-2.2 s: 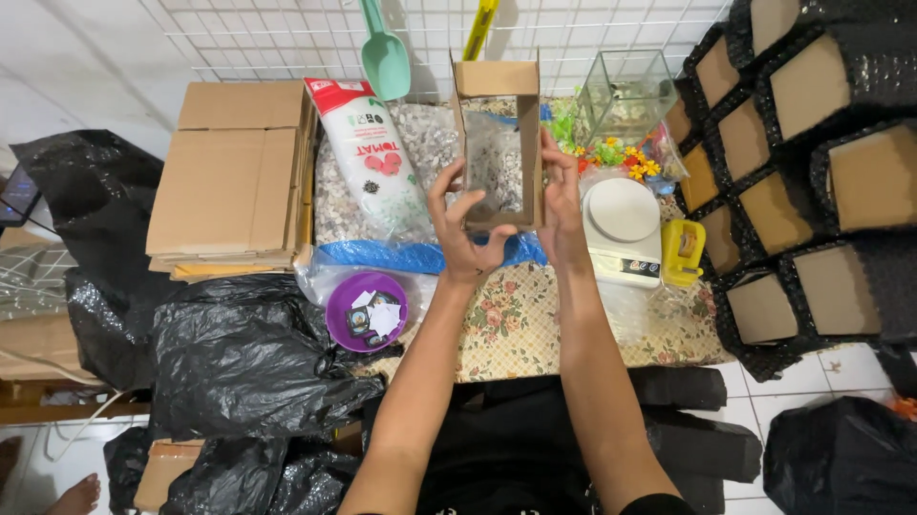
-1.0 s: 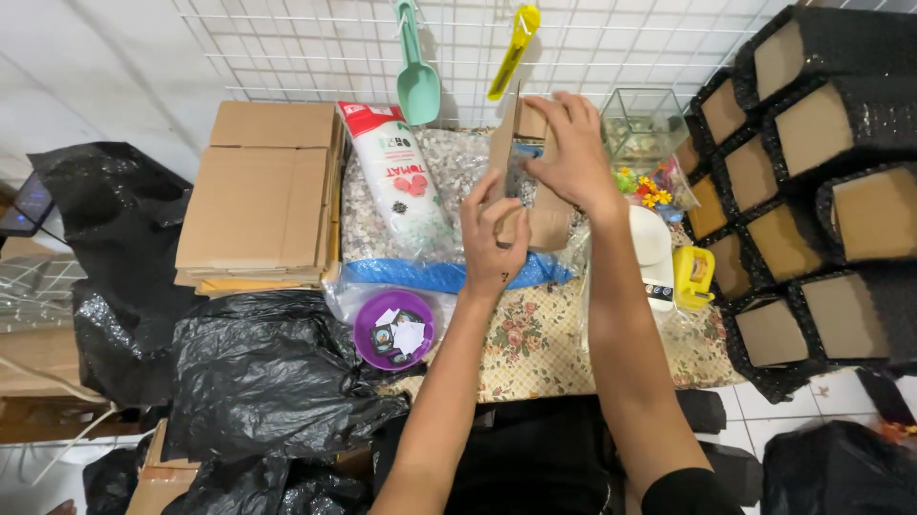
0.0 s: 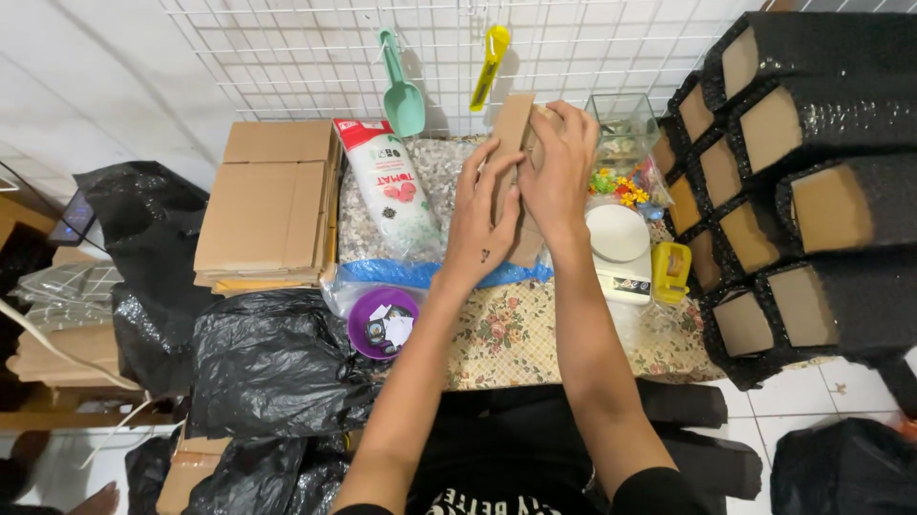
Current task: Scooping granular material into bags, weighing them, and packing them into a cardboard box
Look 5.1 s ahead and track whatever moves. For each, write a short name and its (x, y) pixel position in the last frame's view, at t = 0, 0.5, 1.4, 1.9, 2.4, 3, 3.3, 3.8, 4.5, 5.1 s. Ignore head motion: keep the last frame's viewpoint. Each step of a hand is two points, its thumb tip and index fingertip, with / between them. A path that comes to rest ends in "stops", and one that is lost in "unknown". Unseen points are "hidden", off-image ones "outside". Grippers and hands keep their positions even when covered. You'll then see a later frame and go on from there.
small brown cardboard box: (516, 179) (508, 208) (497, 205) (505, 205) (496, 196) (476, 199) (477, 207) (463, 203) (494, 193) (504, 192)
left hand: (511, 189)/(520, 155) (487, 175)/(500, 113) (464, 170)/(490, 151) (492, 182)/(504, 157) (469, 174)/(454, 147) (442, 148)/(422, 124) (423, 149)/(431, 138) (395, 157)/(410, 147) (414, 176)/(435, 153) (481, 230)/(467, 177)
right hand: (524, 154)/(527, 122) (499, 168)/(504, 142) (504, 140)/(506, 131) (511, 141)/(511, 133) (542, 164)/(550, 148) (501, 200)/(507, 155) (513, 215)/(517, 179) (528, 215)/(539, 196) (573, 181)/(570, 146) (568, 177)/(583, 132)

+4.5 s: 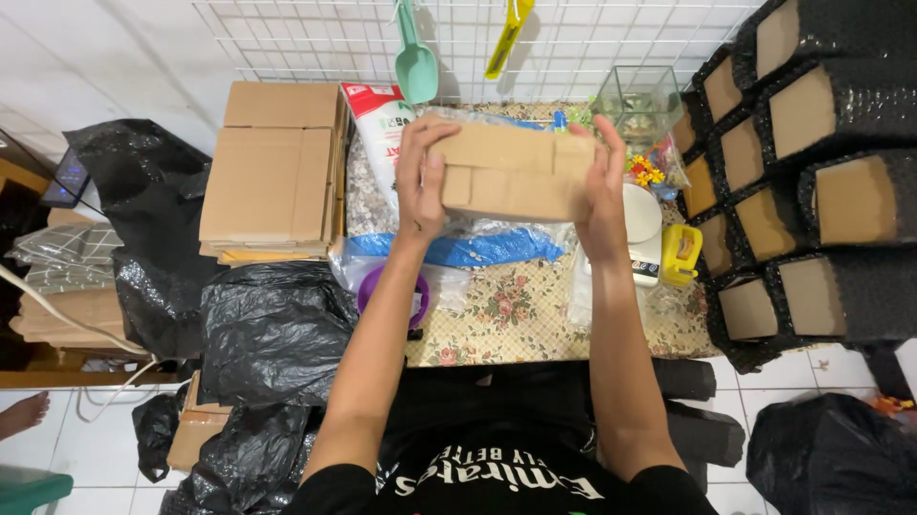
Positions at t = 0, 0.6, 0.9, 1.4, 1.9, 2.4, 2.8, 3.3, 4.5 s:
small brown cardboard box: (516, 172) (526, 171) (521, 172) (532, 163) (524, 136) (512, 156) (524, 154) (525, 176) (497, 185)
left hand: (435, 152)/(456, 128) (502, 210)/(490, 154) (504, 205)/(489, 169) (443, 155)/(444, 123) (423, 169)/(433, 139) (451, 163)/(438, 143) (481, 130)/(483, 126) (489, 214)/(452, 144) (518, 201)/(490, 156)
right hand: (598, 162)/(596, 123) (593, 158)/(611, 110) (589, 169)/(607, 117) (597, 173)/(640, 116) (624, 175)/(618, 154) (588, 174)/(597, 147) (576, 168)/(579, 158) (599, 187)/(605, 170) (521, 190)/(525, 146)

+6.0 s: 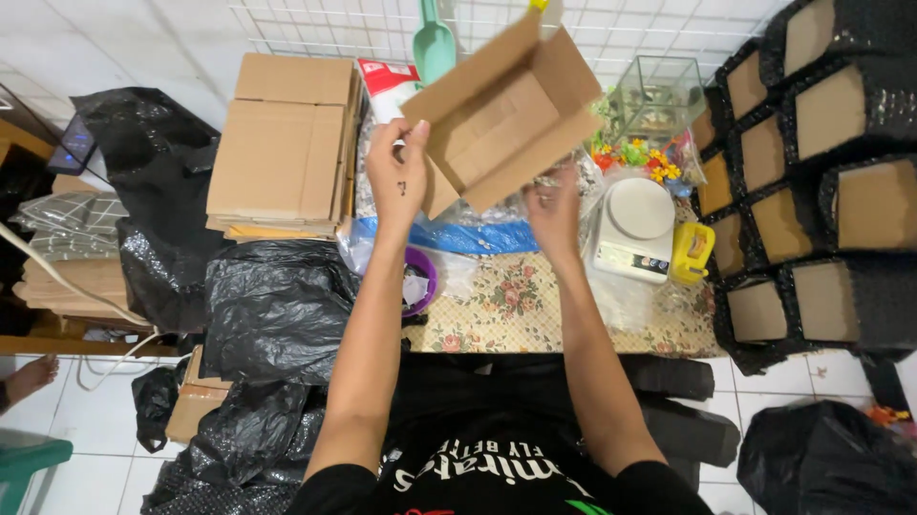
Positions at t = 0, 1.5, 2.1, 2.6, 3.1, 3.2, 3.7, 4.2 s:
small brown cardboard box: (499, 117) (526, 134) stops
black plastic bag: (282, 312) (282, 312) (297, 306) (314, 248) (408, 207) (418, 207) (526, 202) (500, 205)
left hand: (426, 123)/(419, 134) (300, 267)/(305, 252) (238, 300)/(230, 283) (222, 294)/(174, 275) (334, 191)/(333, 194) (356, 185)/(354, 189) (450, 209)/(446, 195) (505, 230)/(502, 213)
right hand: (525, 193)/(550, 177) (353, 287)/(339, 276) (282, 301)/(286, 300) (325, 234)/(320, 245) (451, 211)/(421, 178) (476, 224)/(453, 178) (576, 187)/(578, 187) (505, 235)/(526, 201)

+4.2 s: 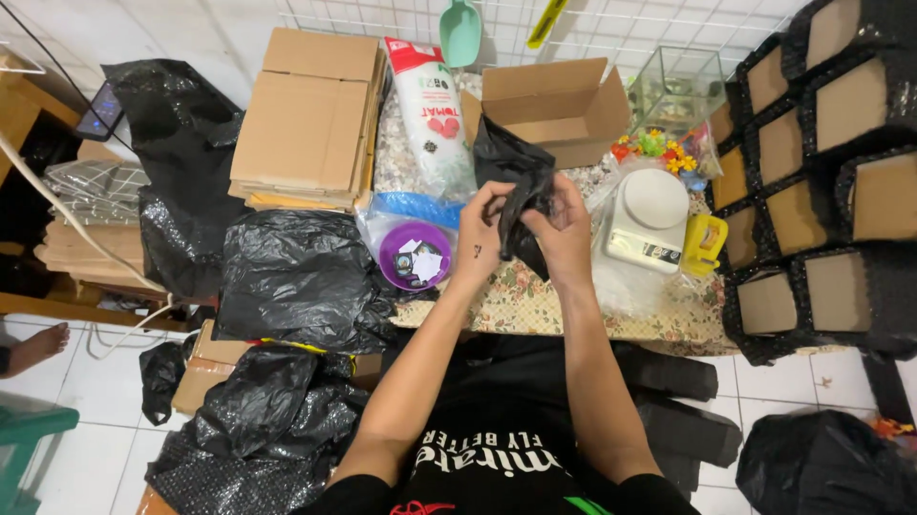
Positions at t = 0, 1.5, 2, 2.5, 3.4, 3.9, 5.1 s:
black plastic bag: (516, 186) (526, 210) (524, 221) (538, 250) (503, 194) (498, 208) (416, 157)
left hand: (521, 206)/(519, 188) (484, 196)/(498, 182) (480, 202)/(494, 183) (513, 228)/(526, 224) (479, 204)/(478, 150) (462, 188)/(478, 159) (395, 178)/(344, 149)
right hand: (521, 209)/(544, 178) (569, 214)/(566, 201) (556, 220)/(553, 187) (573, 138)/(573, 137) (540, 182)/(536, 169) (511, 209)/(519, 180) (489, 208)/(500, 176)

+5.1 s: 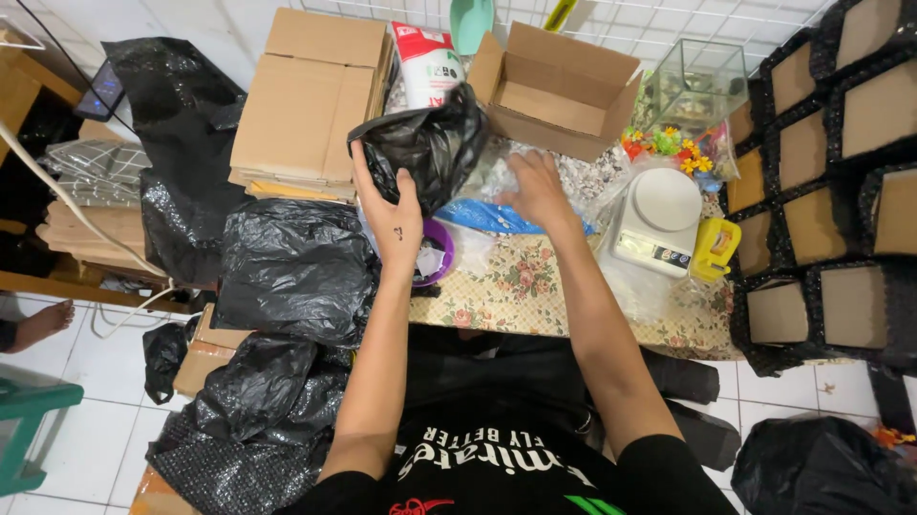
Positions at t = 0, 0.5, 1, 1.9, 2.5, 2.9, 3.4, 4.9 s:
black plastic bag: (423, 150) (426, 150) (462, 150) (534, 191) (528, 182) (526, 195) (543, 208) (557, 174)
small clear bag of granules: (503, 177) (512, 196) (577, 195) (528, 191) (531, 203) (536, 215) (531, 204) hidden
left hand: (400, 171)/(348, 138) (403, 170)/(350, 132) (445, 169)/(395, 120) (494, 215)/(511, 152) (507, 197)/(518, 187) (528, 222)/(539, 201) (523, 205)/(513, 197) (468, 120)/(479, 117)
right hand: (496, 202)/(509, 169) (509, 216)/(510, 190) (556, 205)/(578, 199) (545, 201)/(535, 181) (554, 181)/(562, 169) (562, 203)/(575, 199) (596, 207)/(609, 202) (654, 169)/(655, 171)

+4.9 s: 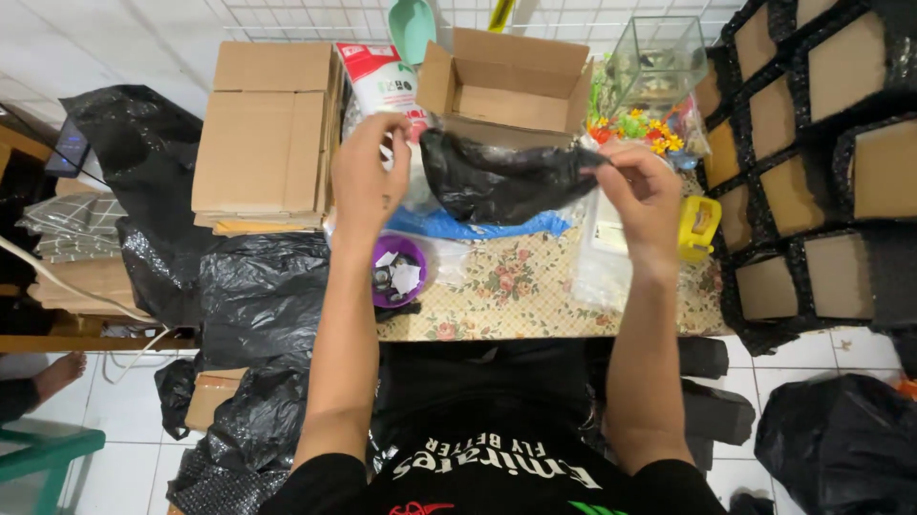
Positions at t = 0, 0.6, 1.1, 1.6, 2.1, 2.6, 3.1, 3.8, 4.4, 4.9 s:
black plastic bag: (504, 179) (485, 173) (496, 166) (548, 163) (537, 176) (499, 149) (494, 157) (475, 141) (474, 147) (475, 163)
left hand: (404, 137)/(414, 132) (458, 165)/(446, 159) (424, 128)/(438, 130) (487, 208)/(450, 162) (506, 206)/(505, 183) (485, 170)/(480, 175) (503, 207)/(518, 191) (494, 185)/(480, 190) (506, 190)/(492, 177) (507, 168)/(477, 162)
right hand: (603, 160)/(605, 161) (530, 204)/(511, 181) (500, 224)/(519, 176) (546, 181)/(548, 166) (543, 171)/(548, 161) (539, 178)/(547, 178) (547, 168)/(552, 157) (522, 189)/(547, 147) (517, 191)/(515, 173) (497, 220)/(508, 190)

